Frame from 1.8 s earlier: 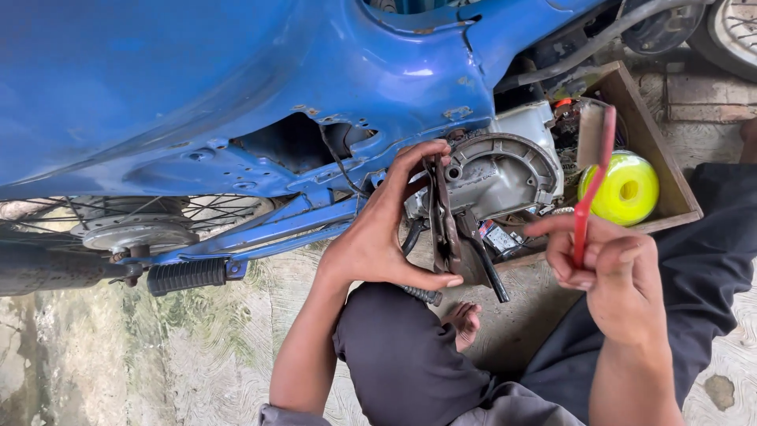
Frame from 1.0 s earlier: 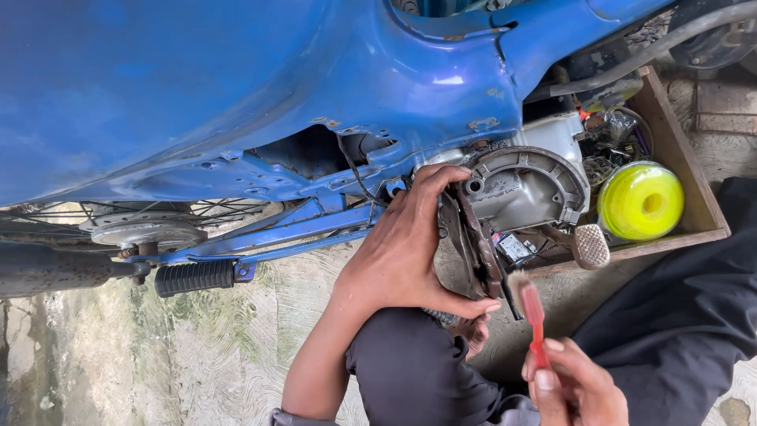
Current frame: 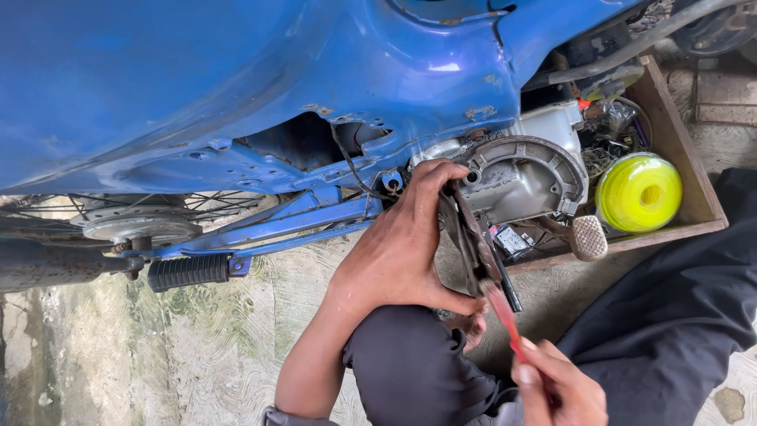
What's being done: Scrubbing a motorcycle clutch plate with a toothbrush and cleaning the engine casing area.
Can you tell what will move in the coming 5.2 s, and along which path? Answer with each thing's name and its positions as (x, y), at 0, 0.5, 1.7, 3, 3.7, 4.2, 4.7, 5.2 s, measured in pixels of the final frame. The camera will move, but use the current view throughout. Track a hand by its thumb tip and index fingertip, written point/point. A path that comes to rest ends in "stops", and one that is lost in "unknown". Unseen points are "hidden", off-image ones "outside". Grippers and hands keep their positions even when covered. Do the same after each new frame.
red toothbrush: (515, 335) (498, 300) (487, 297) (490, 304) (505, 321) (516, 341) (517, 323) (521, 331)
brown metal clutch plate stack: (470, 240) (466, 239) (451, 236) (456, 241) (470, 237) (477, 243) (484, 246) (487, 247)
left hand: (479, 305)/(460, 169) (477, 301)/(465, 174) (465, 298)/(460, 166) (468, 296)/(468, 172) (481, 305)/(467, 173) (484, 312)/(467, 172) (489, 314)/(473, 176) (488, 309)/(479, 179)
right hand: (524, 370)/(523, 346) (511, 341)/(508, 309) (501, 329)/(495, 306) (506, 335)/(497, 314) (514, 347)/(515, 330) (520, 359)/(518, 347) (520, 347)/(524, 331) (523, 353)/(529, 345)

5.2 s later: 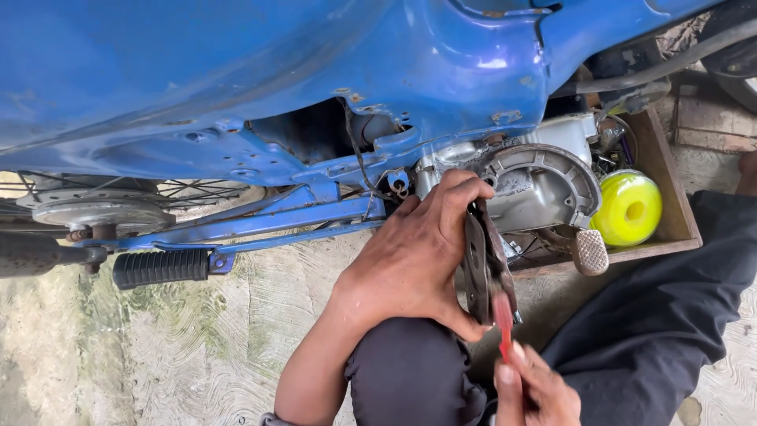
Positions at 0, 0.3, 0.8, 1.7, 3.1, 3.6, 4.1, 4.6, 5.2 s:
red toothbrush: (506, 346) (505, 325) (505, 345) (504, 364) (496, 316) (499, 353) (502, 367) (491, 350) (479, 312)
left hand: (481, 328)/(483, 190) (474, 335)/(479, 193) (476, 337)/(480, 193) (473, 342)/(478, 193) (476, 344)/(472, 191) (473, 341)/(473, 195) (472, 337)/(470, 193) (470, 336)/(467, 191) (478, 326)/(470, 187)
right hand: (507, 368)/(514, 360) (503, 355)/(513, 346) (506, 368)/(512, 355) (502, 390)/(516, 376) (495, 356)/(506, 335) (502, 382)/(509, 367) (507, 388)/(511, 374) (487, 364)/(502, 353) (490, 348)/(480, 323)

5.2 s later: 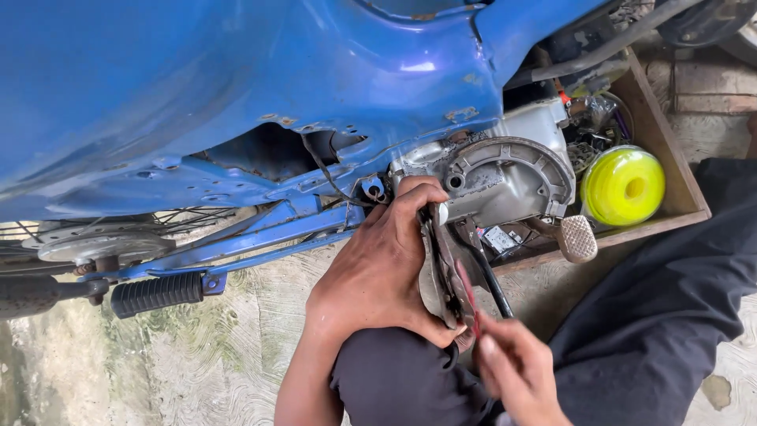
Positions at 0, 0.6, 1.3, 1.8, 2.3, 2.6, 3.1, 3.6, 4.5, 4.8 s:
red toothbrush: (474, 312) (493, 312) (473, 319) (483, 305) (486, 311) (485, 313) (484, 308) (483, 336) (460, 289) (456, 278)
brown metal clutch plate stack: (445, 266) (430, 259) (426, 260) (426, 257) (426, 255) (426, 255) (424, 256) (426, 252) (432, 258) (430, 258)
left hand: (461, 331)/(435, 193) (446, 320)/(435, 185) stops
right hand: (488, 348)/(476, 323) (505, 348)/(497, 319) (490, 352)/(478, 335) (515, 331)/(494, 318) (519, 341)/(499, 326) (517, 342)/(496, 326) (515, 339)/(494, 320) (508, 365)/(496, 342) (473, 321)/(468, 297) (465, 306)/(462, 281)

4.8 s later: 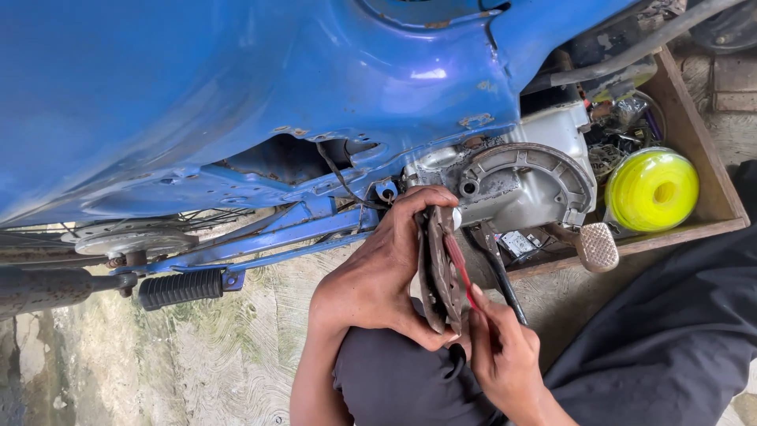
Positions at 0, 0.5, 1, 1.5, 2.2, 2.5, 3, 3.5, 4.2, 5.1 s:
red toothbrush: (468, 288) (494, 356) (484, 326) (485, 344) (479, 330) (477, 320) (482, 349) (484, 355) (473, 319) (460, 266)
right hand: (477, 316)/(475, 292) (514, 388)/(503, 366) (496, 365)/(488, 342) (498, 380)/(496, 360) (491, 367)/(485, 342) (490, 359)/(485, 333) (494, 385)/(488, 363) (492, 391)/(490, 366) (488, 361)/(481, 335) (470, 314)/(463, 284)

